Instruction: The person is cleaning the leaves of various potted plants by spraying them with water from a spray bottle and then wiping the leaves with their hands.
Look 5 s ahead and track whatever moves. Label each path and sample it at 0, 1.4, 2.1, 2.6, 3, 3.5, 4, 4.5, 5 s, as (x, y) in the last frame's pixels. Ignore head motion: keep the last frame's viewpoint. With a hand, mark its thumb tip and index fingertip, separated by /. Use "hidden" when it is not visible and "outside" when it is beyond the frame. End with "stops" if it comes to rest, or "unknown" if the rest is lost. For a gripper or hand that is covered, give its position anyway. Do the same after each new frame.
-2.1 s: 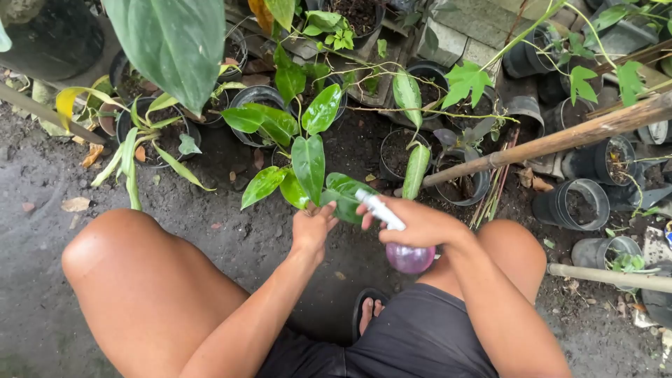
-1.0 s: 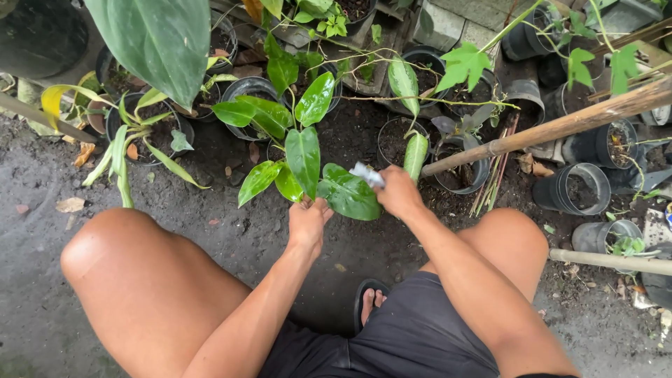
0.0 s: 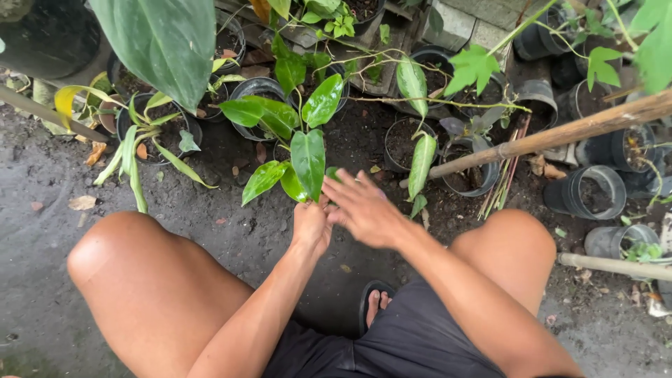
left hand: (329, 189)/(329, 187) (326, 197)/(328, 198) (318, 200)/(321, 200) (326, 190)/(335, 194) (352, 200)/(345, 193) (339, 198)/(343, 199) (359, 211)/(352, 211) (361, 204)/(353, 209) (352, 199)/(349, 205)
right hand: (326, 219)/(319, 188) (329, 172)/(339, 186) (330, 195)/(338, 184) (346, 175)/(353, 191) (354, 172)/(361, 187) (350, 188)/(363, 189) (357, 195)/(361, 196) (354, 195)/(364, 199) (368, 189)/(374, 198)

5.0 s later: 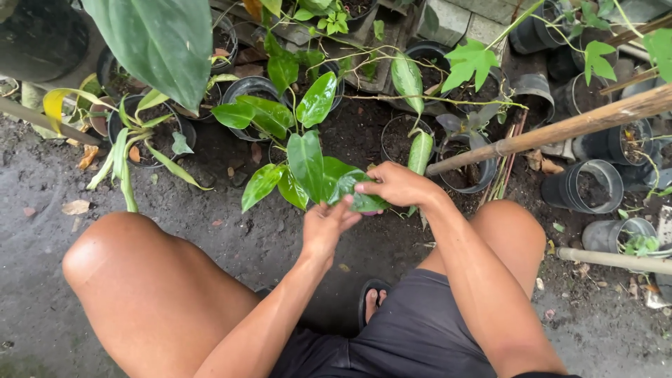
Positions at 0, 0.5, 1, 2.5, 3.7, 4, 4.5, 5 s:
purple spray bottle with white trigger: (372, 212) (385, 183) (402, 146) (381, 177) (361, 168) (357, 166) (351, 174) (369, 160)
left hand: (349, 198)/(345, 204) (373, 222)/(372, 237) (376, 223)/(378, 230) (356, 201)/(349, 205) (331, 195)/(335, 186) (363, 208)/(376, 223) (238, 148)/(238, 145) (292, 172)/(281, 153)
right hand: (364, 187)/(370, 196) (377, 207)/(373, 191) (418, 147)/(427, 140) (384, 174)/(378, 152) (342, 197)/(323, 174) (364, 169)/(365, 153) (357, 172)/(358, 172) (366, 146)/(374, 135)

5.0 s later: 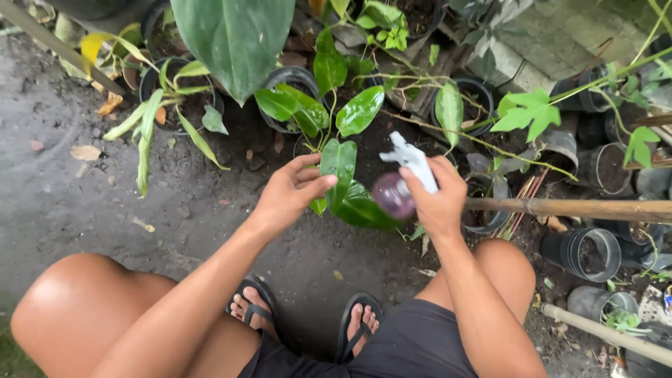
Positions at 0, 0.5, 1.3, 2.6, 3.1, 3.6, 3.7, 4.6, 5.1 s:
purple spray bottle with white trigger: (401, 186) (390, 233) (398, 196) hidden hidden hidden hidden hidden hidden
left hand: (329, 182)/(317, 158) (336, 188)/(348, 159) (364, 172)/(347, 148) (327, 122)/(360, 138) (314, 120)/(352, 139) (311, 123)/(360, 146) (308, 119)/(357, 142) (353, 171)/(349, 139) (362, 180)/(361, 146)
right hand: (402, 171)/(411, 162) (380, 209)/(377, 195) (397, 192)/(399, 174) (334, 200)/(346, 148) (335, 219)/(345, 160) (322, 220)/(330, 168) (320, 224)/(328, 172) (351, 194)/(355, 201) (351, 192)/(346, 201)

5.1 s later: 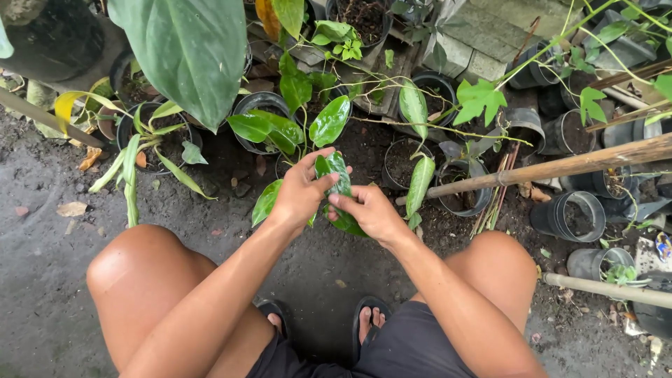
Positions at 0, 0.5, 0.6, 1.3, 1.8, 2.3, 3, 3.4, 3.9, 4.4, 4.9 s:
purple spray bottle with white trigger: hidden hidden hidden hidden hidden hidden hidden hidden hidden (378, 200) (395, 242)
left hand: (339, 183)/(332, 153) (329, 180)/(324, 154) (322, 175)/(317, 153) (317, 138)/(307, 131) (319, 137)/(319, 136) (314, 141)/(317, 142) (338, 114)/(335, 104) (330, 100)/(334, 96) (337, 126)/(345, 144) (384, 164)/(391, 163) (379, 159)/(375, 164)
right hand: (332, 197)/(329, 207) (328, 208)/(335, 215) (330, 223)/(336, 228) (345, 135)/(354, 123) (324, 135)/(332, 133) (332, 144)/(337, 141) (341, 101)/(340, 106) (351, 100)/(347, 102) (365, 204)/(354, 190) (382, 208)/(385, 210) (395, 235)/(403, 241)

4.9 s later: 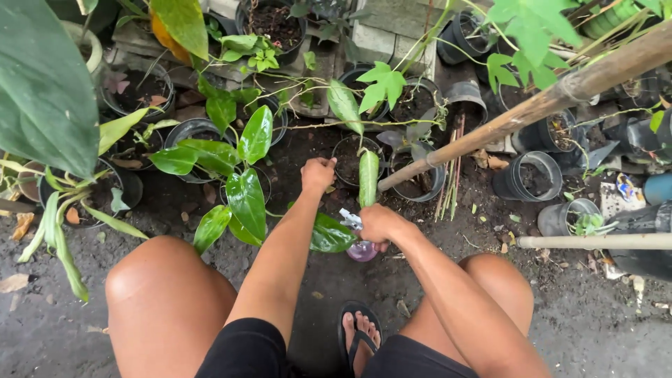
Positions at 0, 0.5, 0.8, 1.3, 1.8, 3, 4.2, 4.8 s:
purple spray bottle with white trigger: (361, 243) (359, 235) (354, 239) (383, 204) (368, 206) (337, 222) hidden hidden
small potted plant with two pale variegated leaves: (358, 161) (337, 163) (316, 179) (306, 175) stops
left hand: (333, 162)/(331, 167) (318, 178)/(318, 183) (314, 204)/(310, 208) (290, 161)/(286, 170) (335, 169)/(324, 159) (264, 169)/(259, 161) (269, 167)/(272, 163) (272, 161)/(273, 161)
right hand: (360, 236)/(370, 239) (361, 236)/(368, 236) (361, 241)/(364, 240) (377, 185)/(387, 171) (360, 187)/(361, 182) (317, 214)/(320, 198) (266, 211)/(264, 177) (275, 186)/(282, 157)

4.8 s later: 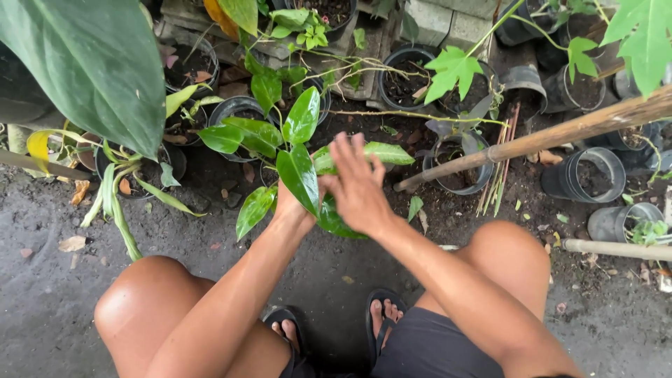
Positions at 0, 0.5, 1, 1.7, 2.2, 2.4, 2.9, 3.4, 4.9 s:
left hand: (319, 147)/(317, 146) (314, 144)/(310, 147) (312, 166)/(322, 171) (307, 166)/(313, 167) (307, 173)/(310, 166) (292, 159)/(301, 151) (290, 157)/(303, 148) (314, 176)/(327, 178) (363, 153)/(364, 157)
right hand: (322, 174)/(329, 144) (345, 156)/(340, 145) (347, 167)/(344, 152) (335, 188)/(330, 165) (342, 193)/(324, 171) (349, 190)/(331, 158) (328, 197)/(299, 165) (376, 148)/(375, 139) (409, 128)/(425, 118)

